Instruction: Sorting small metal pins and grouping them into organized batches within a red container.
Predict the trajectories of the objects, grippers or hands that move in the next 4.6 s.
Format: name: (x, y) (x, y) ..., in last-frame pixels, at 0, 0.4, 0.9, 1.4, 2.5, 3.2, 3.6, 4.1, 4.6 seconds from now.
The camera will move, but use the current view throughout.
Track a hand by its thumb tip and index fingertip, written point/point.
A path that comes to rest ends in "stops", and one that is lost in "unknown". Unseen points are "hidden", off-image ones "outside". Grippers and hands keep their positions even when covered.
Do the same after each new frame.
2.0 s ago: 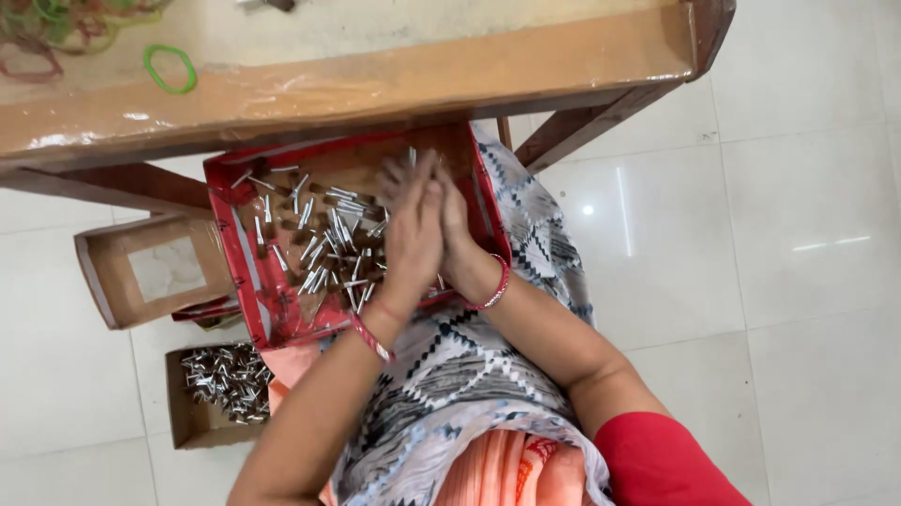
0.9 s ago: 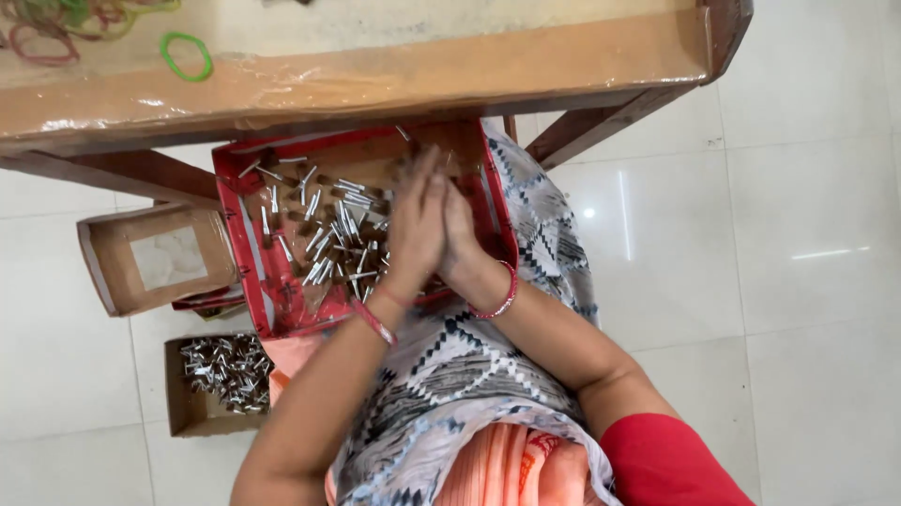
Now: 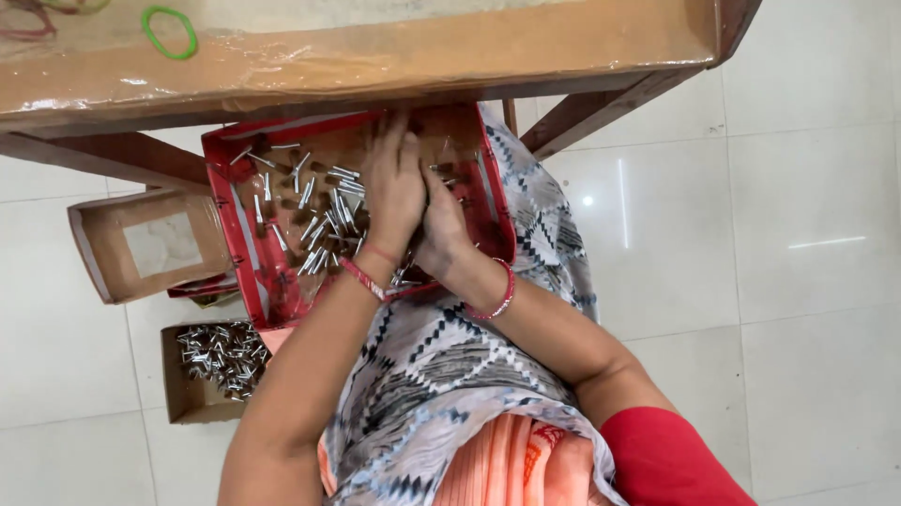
left hand: (409, 134)/(405, 116) (457, 185)/(459, 157) (427, 142)/(422, 119) (469, 187)/(460, 157) (431, 153)/(423, 130) (446, 162)/(447, 133) (470, 187)/(470, 154) (472, 199)/(472, 170) (467, 184)/(475, 155)
right hand: (435, 170)/(405, 168) (475, 185)/(454, 150) (461, 177)/(430, 155) (449, 160)/(419, 145) (468, 184)/(437, 162) (474, 169)/(439, 170) (487, 173)/(439, 150) (484, 172)/(431, 156) (482, 154)/(425, 142)

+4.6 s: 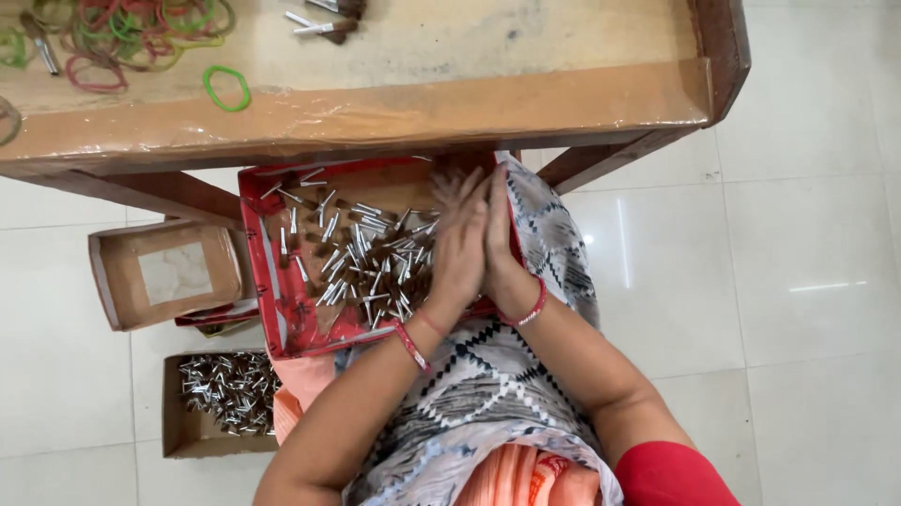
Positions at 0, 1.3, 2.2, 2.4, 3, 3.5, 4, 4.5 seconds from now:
bunch of small brush heads with metal ferrules: (439, 222) (422, 202) hidden hidden hidden hidden hidden hidden
left hand: (479, 204)/(486, 177) (448, 187)/(447, 158) (395, 307)/(408, 290) (404, 284)/(412, 266) (420, 245)/(424, 252) (377, 225)/(372, 212) (415, 250)/(413, 240) (435, 290)/(433, 282)
right hand: (494, 176)/(438, 163) (458, 165)/(428, 162) (482, 225)/(464, 215) (460, 252)/(453, 234) (433, 273)/(435, 246) (446, 316)/(429, 303) (449, 330)/(436, 320) (441, 288)/(429, 267)

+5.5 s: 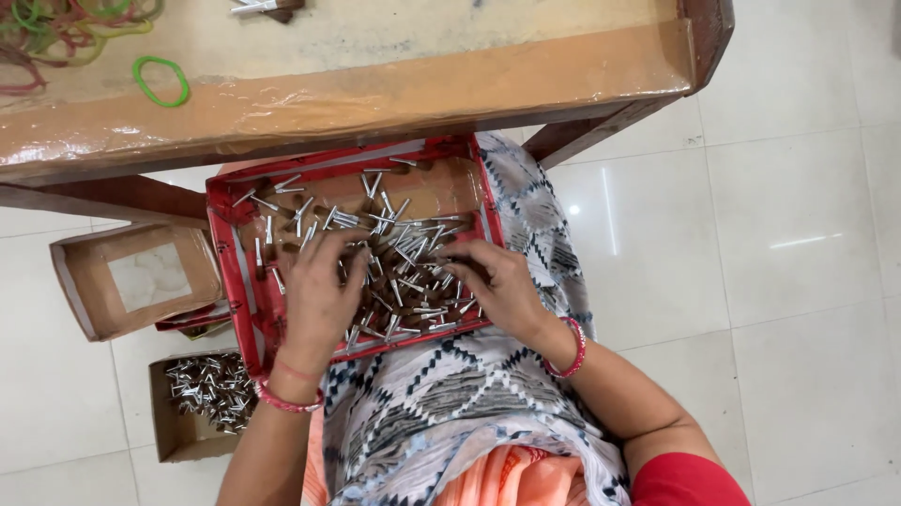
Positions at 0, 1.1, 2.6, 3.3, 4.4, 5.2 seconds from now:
left hand: (365, 249)/(361, 234) (406, 293)/(397, 284) (405, 294)/(389, 267) (400, 252)/(391, 246) (350, 248)/(349, 236) (361, 256)/(364, 236)
right hand: (456, 264)/(442, 247) (425, 292)/(413, 276) (435, 284)/(420, 274) (487, 231)/(480, 222) (448, 275)/(435, 266) (289, 28)/outside

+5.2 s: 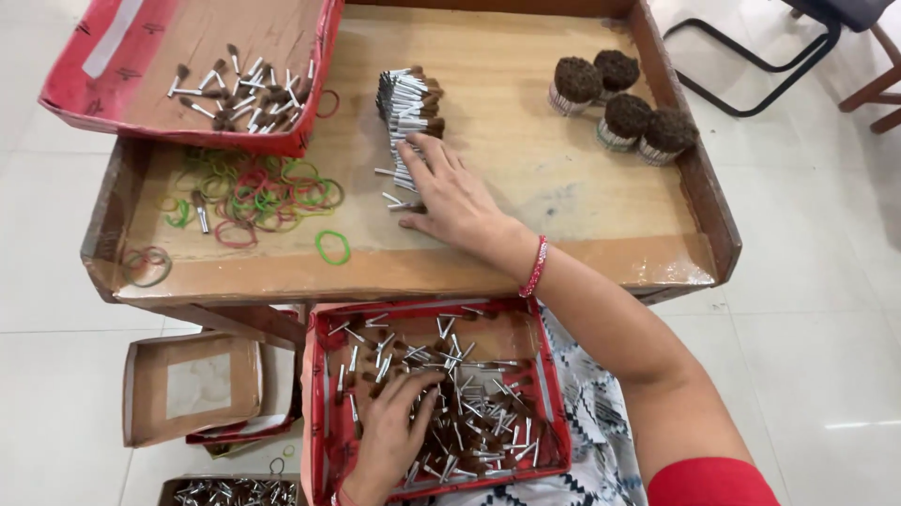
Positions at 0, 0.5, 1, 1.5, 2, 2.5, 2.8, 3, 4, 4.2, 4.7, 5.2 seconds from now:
bundle of brown brush heads with silver ferrules: (408, 171) (414, 170) (429, 158) (406, 158) (405, 150) (452, 158) (454, 216) (461, 270) (437, 374) (453, 371) hidden hidden
left hand: (434, 393)/(437, 375) (356, 126)/(354, 111) (336, 140)/(358, 128) (330, 173)/(350, 156) (329, 172)/(347, 155) (379, 177)/(370, 156) (479, 273)/(460, 170) (484, 313)/(494, 236) (390, 339)/(420, 322) (459, 353)/(452, 327) (470, 325)/(467, 302) (470, 318)/(466, 297)
right hand: (405, 220)/(404, 140) (457, 130)/(452, 127) (426, 198)/(449, 121) (419, 177)/(405, 133) (406, 161)/(402, 147) (436, 179)/(435, 169) (442, 215)/(431, 205) (442, 261)/(433, 243) (454, 343)/(428, 341) (464, 348)/(431, 343) (483, 335)/(456, 317) (487, 335)/(461, 319)

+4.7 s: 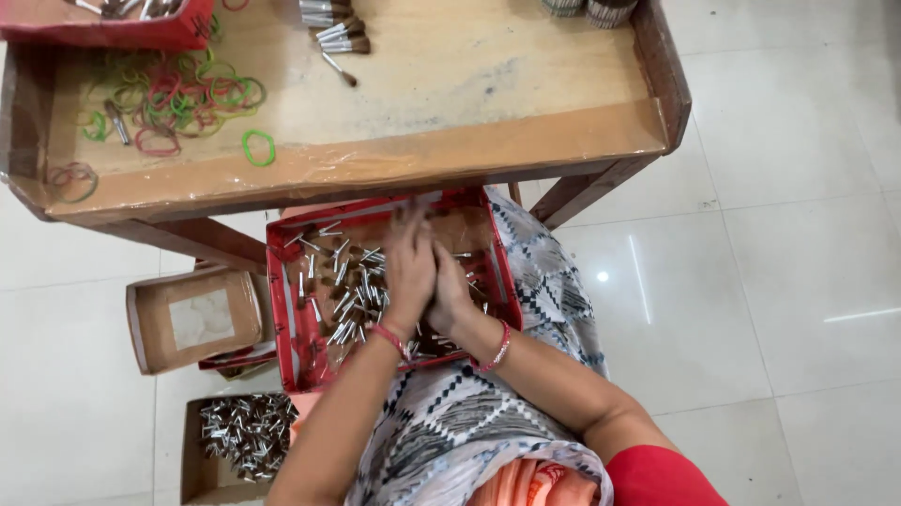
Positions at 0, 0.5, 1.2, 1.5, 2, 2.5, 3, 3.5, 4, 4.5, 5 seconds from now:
left hand: (425, 225)/(424, 204) (426, 218)/(423, 200) (434, 235)/(434, 214) (413, 217)/(410, 196) (418, 217)/(411, 197) (418, 223)/(415, 201) (428, 230)/(424, 206) (432, 228)/(430, 204) (444, 227)/(444, 206) (448, 234)/(445, 206) (430, 223)/(435, 210)
right hand: (444, 237)/(418, 223) (452, 239)/(426, 227) (451, 240)/(421, 225) (442, 241)/(422, 241) (436, 235)/(411, 236) (435, 238)/(411, 236) (437, 235)/(415, 230) (439, 230)/(415, 230) (447, 228)/(424, 224) stops

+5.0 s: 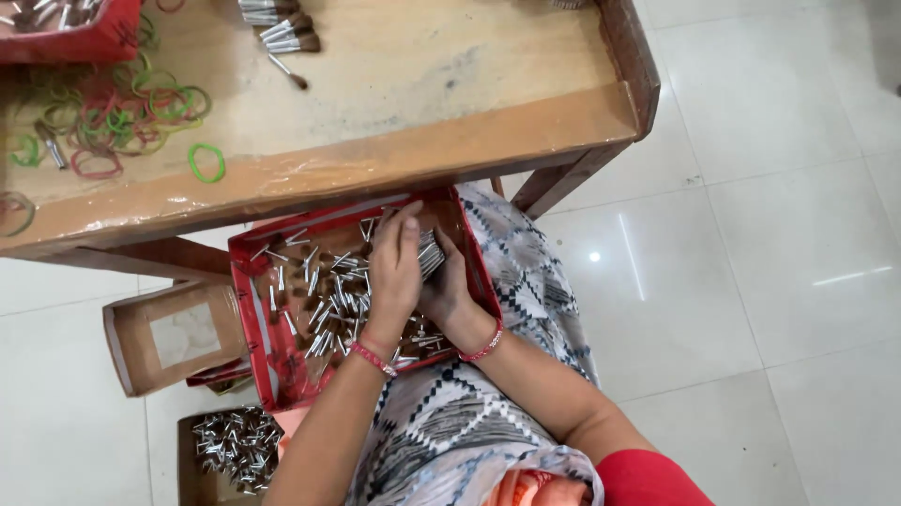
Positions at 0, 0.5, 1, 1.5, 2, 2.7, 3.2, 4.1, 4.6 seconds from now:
bundle of brown brush heads with silver ferrules: (428, 256) (413, 258) (417, 250) (405, 263) (398, 269) (408, 274) hidden hidden hidden
left hand: (410, 221)/(416, 207) (359, 247)/(366, 219) (404, 286)/(398, 280) (360, 258)/(357, 238) (339, 242)/(354, 214) (391, 217)/(386, 195) (390, 213)/(384, 192) (435, 246)/(427, 220) (433, 243)/(429, 217)
right hand: (437, 226)/(404, 220) (433, 226)/(403, 224) (441, 218)/(408, 223) (429, 228)/(404, 233) (409, 237)/(393, 240) (418, 239)/(390, 235) (416, 235)/(391, 234) (433, 229)/(403, 217) (437, 228)/(408, 219)

